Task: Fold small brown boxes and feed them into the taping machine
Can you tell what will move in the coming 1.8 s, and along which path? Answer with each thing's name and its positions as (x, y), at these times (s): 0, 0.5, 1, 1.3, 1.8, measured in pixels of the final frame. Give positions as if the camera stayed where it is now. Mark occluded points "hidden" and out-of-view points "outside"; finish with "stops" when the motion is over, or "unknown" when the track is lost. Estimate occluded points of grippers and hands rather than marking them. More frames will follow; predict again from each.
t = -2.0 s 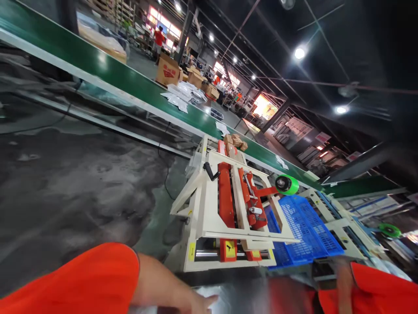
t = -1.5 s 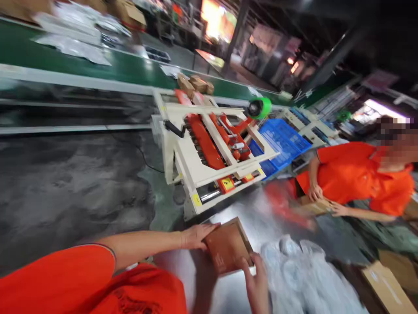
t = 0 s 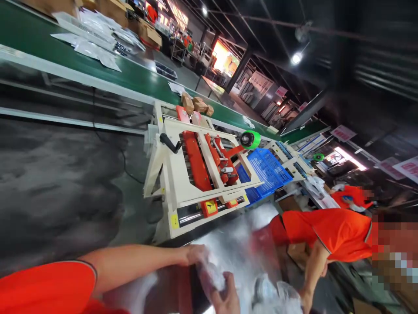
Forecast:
small brown cardboard box: hidden (189, 304) (196, 310) (190, 304) (190, 305)

